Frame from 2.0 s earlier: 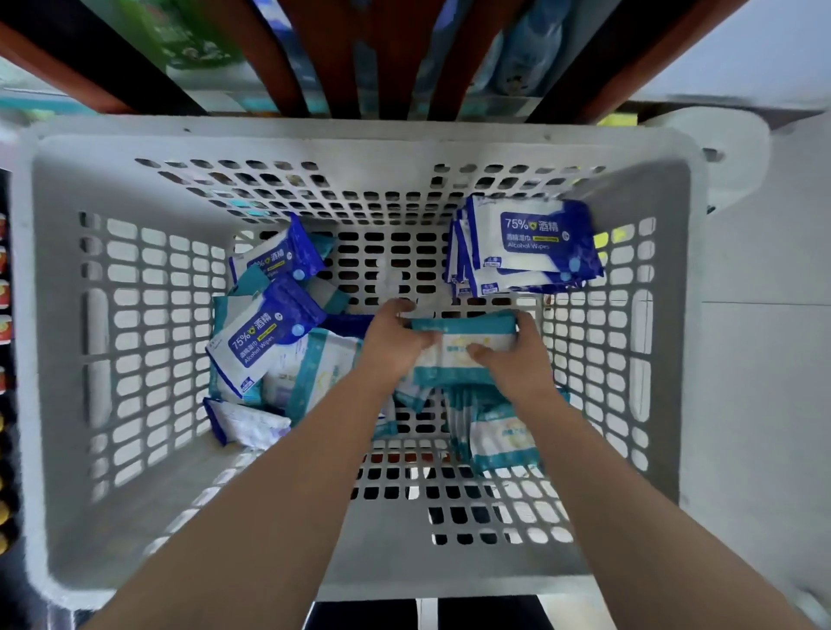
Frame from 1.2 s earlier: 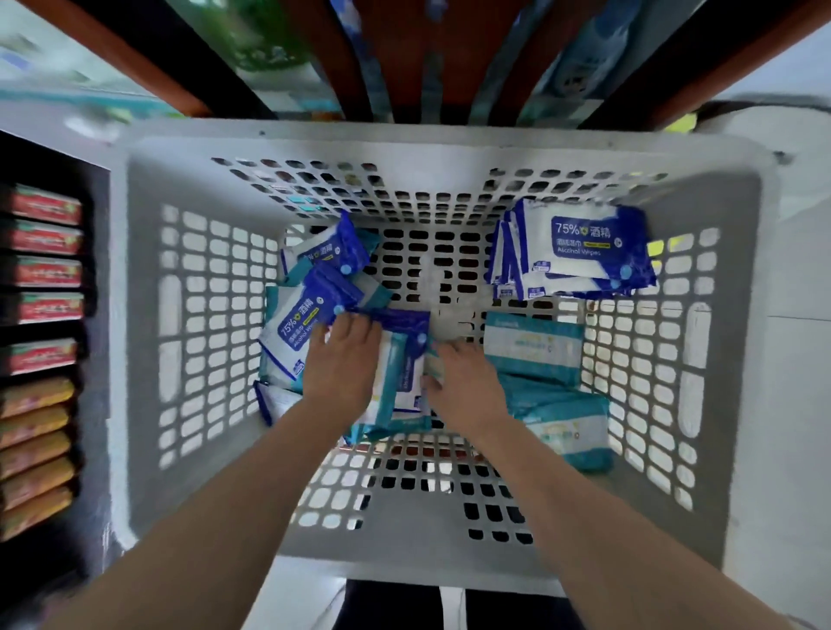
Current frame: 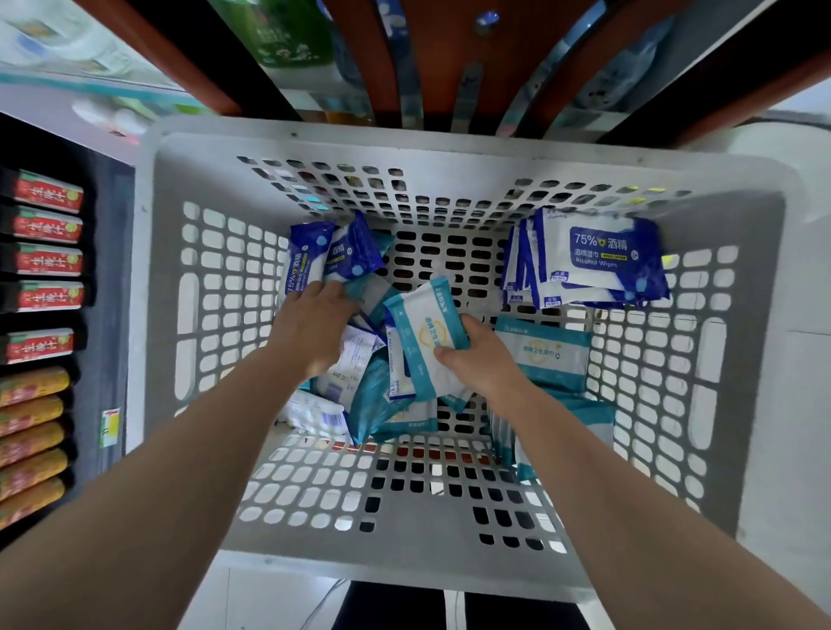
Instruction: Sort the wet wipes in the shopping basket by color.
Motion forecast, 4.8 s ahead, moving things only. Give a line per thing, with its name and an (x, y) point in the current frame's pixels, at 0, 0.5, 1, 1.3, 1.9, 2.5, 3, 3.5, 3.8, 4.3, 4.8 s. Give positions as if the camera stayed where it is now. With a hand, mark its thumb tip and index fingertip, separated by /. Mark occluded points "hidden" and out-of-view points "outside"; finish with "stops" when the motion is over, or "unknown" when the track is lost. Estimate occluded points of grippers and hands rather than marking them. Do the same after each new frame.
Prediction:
teal wet wipes pack: (428, 340) (462, 325) (442, 349) (457, 344) (516, 334) (528, 359) (552, 352) (563, 358) stops
teal wet wipes pack: (370, 400) (370, 400) (381, 409) (380, 381) (414, 343) (483, 355) (514, 345) (509, 341) (509, 341) hidden hidden
blue alcohol wipes pack: (344, 361) (382, 309) (420, 281) (420, 281) (420, 281) (420, 281) (420, 281) (429, 276) (433, 286) (420, 304) (437, 279)
blue alcohol wipes pack: (399, 364) (399, 364) (399, 364) (399, 364) (399, 364) (399, 364) (399, 364) (399, 364) (415, 354) (467, 286) (472, 264)
left hand: (340, 332)/(357, 302) (345, 329)/(365, 324) (399, 421)/(379, 350) (375, 381)/(377, 354) (392, 315)/(397, 318) (512, 345)/(497, 334) (506, 364)/(502, 347) (406, 321)/(401, 274) (438, 309)/(407, 281) (410, 313)/(413, 309) (424, 301)/(433, 292)
right hand: (436, 347)/(435, 325) (472, 335)/(470, 317) (453, 357)/(452, 339) (468, 352)/(464, 335) (523, 338)/(509, 331) (535, 362)/(540, 319) (553, 363)/(544, 342) (435, 365)/(439, 343) (425, 342)/(440, 323) (473, 305)/(474, 297) (459, 283)/(466, 281)

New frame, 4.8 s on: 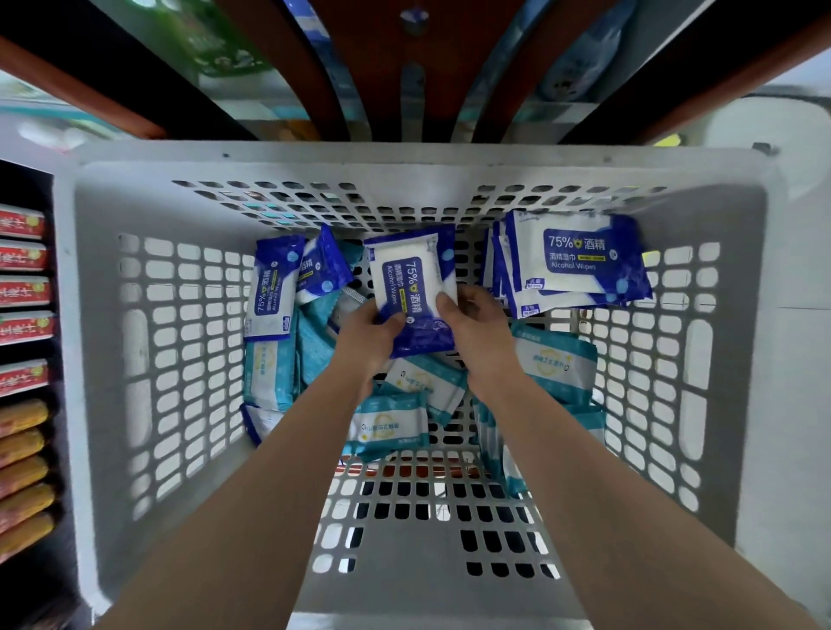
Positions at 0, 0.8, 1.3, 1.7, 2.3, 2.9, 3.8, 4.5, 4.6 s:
blue alcohol wipes pack: (410, 292) (349, 296) (417, 285) (416, 283) (426, 271) (422, 272) (422, 272) hidden hidden
blue alcohol wipes pack: (444, 275) (422, 295) (455, 280) (451, 267) (464, 266) hidden hidden hidden hidden
blue alcohol wipes pack: (273, 288) (273, 288) (273, 288) (273, 288) (273, 288) (273, 271) (338, 300) (403, 268) (412, 257)
blue alcohol wipes pack: (322, 265) (322, 265) (322, 265) (322, 265) (322, 265) (319, 264) (387, 269) (412, 260) hidden
left hand: (399, 314)/(408, 304) (361, 314)/(361, 300) (368, 266)/(355, 285) (398, 299)/(388, 289) (384, 301)/(380, 270) (285, 299)/(268, 273) (326, 297)/(325, 264) (383, 274)/(372, 256) (389, 266)/(384, 250)
right hand: (435, 294)/(443, 291) (426, 326)/(426, 307) (438, 300)/(455, 287) (428, 307)/(439, 301) (444, 301)/(469, 293) (325, 282)/(339, 273) (410, 281)/(394, 267) (426, 270)/(457, 249) (423, 289)/(460, 240)

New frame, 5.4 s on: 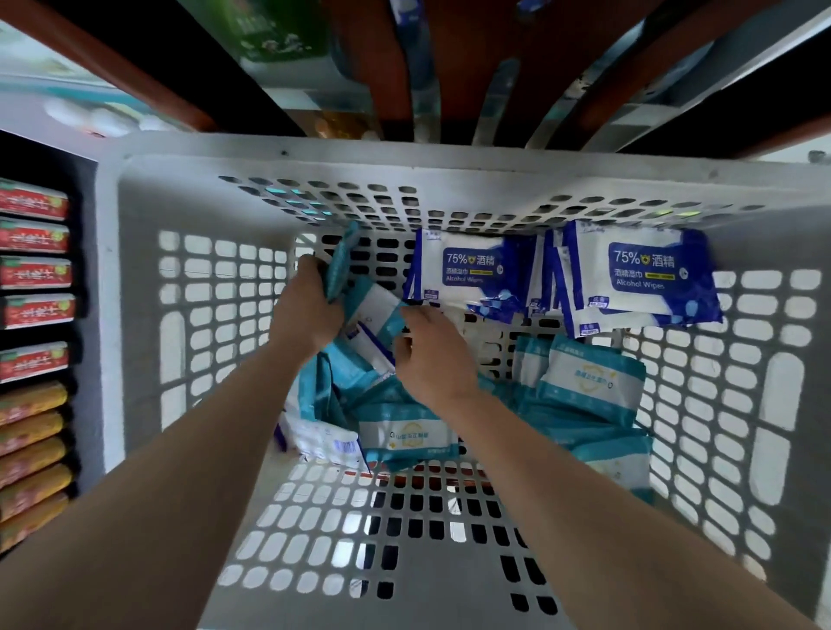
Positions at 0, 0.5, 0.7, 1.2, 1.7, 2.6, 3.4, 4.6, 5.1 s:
teal wet wipes pack: (341, 261) (327, 283) (331, 291) (367, 362) (456, 399) hidden hidden hidden hidden
teal wet wipes pack: (373, 318) (377, 317) (418, 317) (516, 324) (506, 367) (606, 373) (613, 379) stops
teal wet wipes pack: (348, 368) (348, 368) (348, 368) (348, 368) (348, 368) (348, 368) (352, 359) (393, 343) (459, 378)
teal wet wipes pack: (304, 374) (304, 374) (304, 374) (304, 374) (304, 374) (304, 374) (309, 345) (362, 335) (419, 363)
left hand: (333, 298)/(322, 271) (322, 289)/(323, 278) (328, 297)/(328, 272) (392, 361)/(374, 337) (442, 388)/(458, 367) (564, 397)/(550, 382) (342, 389)/(292, 347) (375, 357)/(385, 338) (432, 374)/(446, 358)
right hand: (398, 335)/(398, 311) (379, 324)/(381, 326) (433, 311)/(436, 300) (531, 329)/(541, 309) (518, 372)/(527, 353) (609, 410)/(646, 336) (363, 395)/(373, 359) (369, 385)/(381, 306) (449, 398)/(510, 291)

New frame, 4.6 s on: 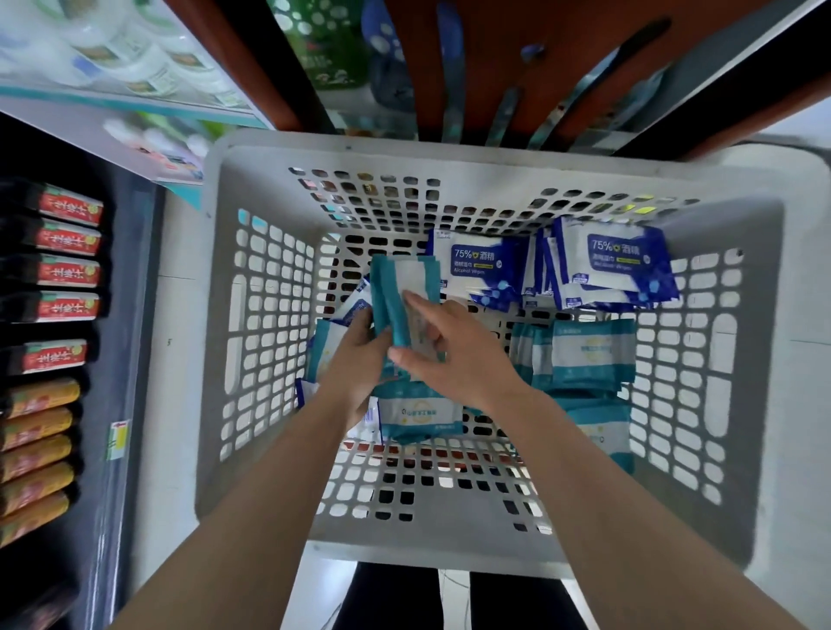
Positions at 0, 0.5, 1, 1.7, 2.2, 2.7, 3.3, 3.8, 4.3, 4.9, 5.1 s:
teal wet wipes pack: (413, 309) (466, 338) (575, 365) (593, 350) stops
teal wet wipes pack: (386, 305) (432, 330) (536, 359) (552, 349) (556, 357) (556, 357) (556, 357) (556, 357) hidden hidden hidden
blue alcohol wipes pack: (351, 418) (351, 418) (351, 418) (351, 418) (348, 428) (377, 365) (389, 319) (387, 327) (426, 275) (464, 256) (471, 255)
blue alcohol wipes pack: hidden hidden (388, 346) (388, 346) (388, 346) (388, 346) (388, 346) (372, 362) (442, 303) (464, 275) hidden
blue alcohol wipes pack: (356, 301) (356, 301) (356, 301) (356, 301) (356, 301) (356, 301) (356, 301) (356, 301) (356, 301) (356, 301) (370, 310)
teal wet wipes pack: (419, 410) (419, 410) (419, 410) (419, 410) (404, 412) (434, 354) (419, 397) (430, 399) stops
left hand: (395, 327)/(402, 312) (444, 336)/(454, 327) (544, 384)/(536, 349) (524, 359)/(514, 328) (335, 410)/(344, 395) (382, 344)/(386, 335) (373, 323)/(368, 295) (381, 356)/(369, 322) (408, 268)/(413, 269) (401, 268)/(398, 263) (358, 326)/(340, 297)
right hand: (394, 341)/(403, 280) (459, 354)/(507, 270) (563, 376)/(610, 342) (570, 373)/(573, 351) (436, 419)/(428, 376) (444, 353)/(444, 335) (428, 389)/(436, 381) (389, 348)/(395, 338) (451, 304)/(460, 284) (466, 296)/(467, 255) (441, 308)/(432, 285)

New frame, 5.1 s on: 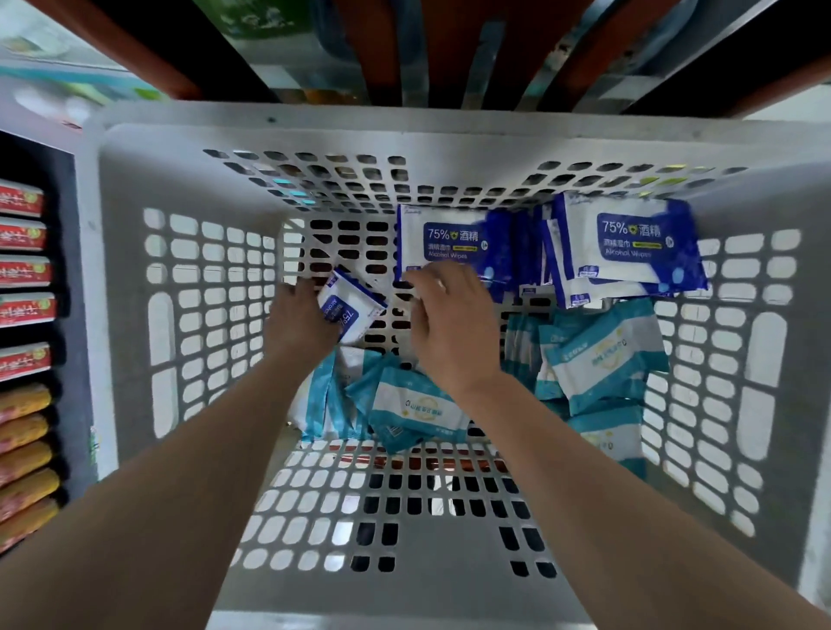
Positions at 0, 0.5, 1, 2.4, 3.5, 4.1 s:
blue alcohol wipes pack: (345, 305) (368, 289) (446, 240) (462, 245) stops
teal wet wipes pack: (419, 404) (419, 404) (419, 404) (421, 385) (465, 348) (439, 416)
teal wet wipes pack: (380, 403) (380, 403) (380, 403) (369, 358) (428, 356) (388, 357)
left hand: (333, 324)/(310, 291) (380, 306)/(378, 280) (424, 248)/(394, 254) (359, 357)/(353, 330) (417, 365)/(411, 342) (363, 364)/(349, 310)
right hand: (424, 306)/(412, 279) (384, 313)/(396, 286) (462, 254)/(465, 200) (447, 372)/(452, 365) (457, 351)/(455, 333) (435, 385)/(434, 374)

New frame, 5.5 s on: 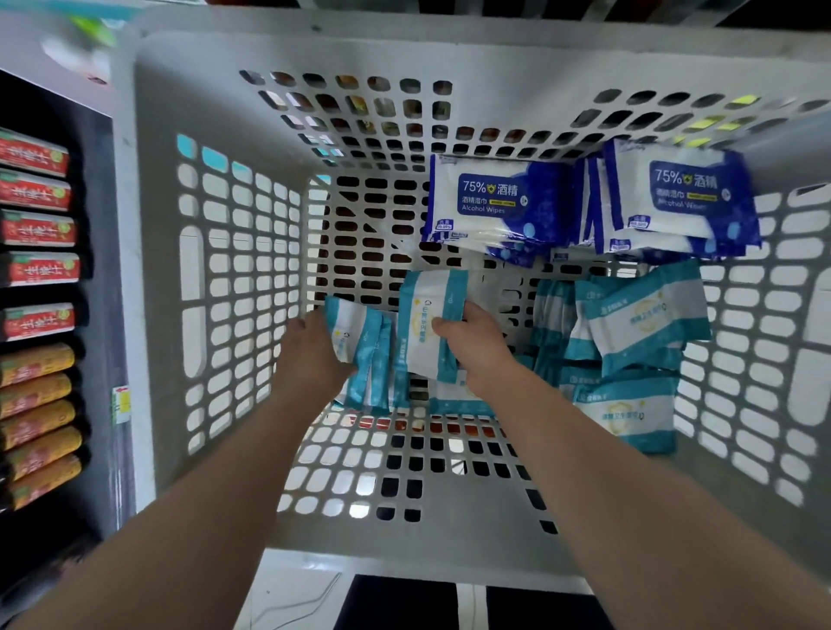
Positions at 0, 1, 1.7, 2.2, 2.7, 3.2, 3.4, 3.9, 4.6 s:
teal wet wipes pack: (432, 325) (509, 360) (495, 409) (519, 434) (519, 434) (519, 434) (519, 434) hidden hidden
teal wet wipes pack: (345, 340) (363, 333) (373, 358) (394, 342) (383, 317) (480, 354) (487, 369) (490, 417) (475, 415)
teal wet wipes pack: (380, 361) (380, 361) (380, 361) (458, 344) (480, 346) (546, 381) (556, 388) (515, 377) (496, 351)
left hand: (355, 366)/(322, 320) (459, 348)/(448, 313) (395, 369)/(332, 349) (390, 352)/(380, 327) (382, 327)/(386, 304) (448, 341)/(462, 328) (452, 351)/(471, 337) (473, 373)/(472, 362) (435, 356)/(430, 341)
right hand: (433, 322)/(432, 307) (461, 344)/(491, 328) (468, 369)/(465, 341) (450, 354)/(459, 325) (468, 328)/(471, 315) (516, 358)/(512, 322) (521, 358)/(513, 340) (479, 415)/(479, 391) (485, 414)/(478, 378)

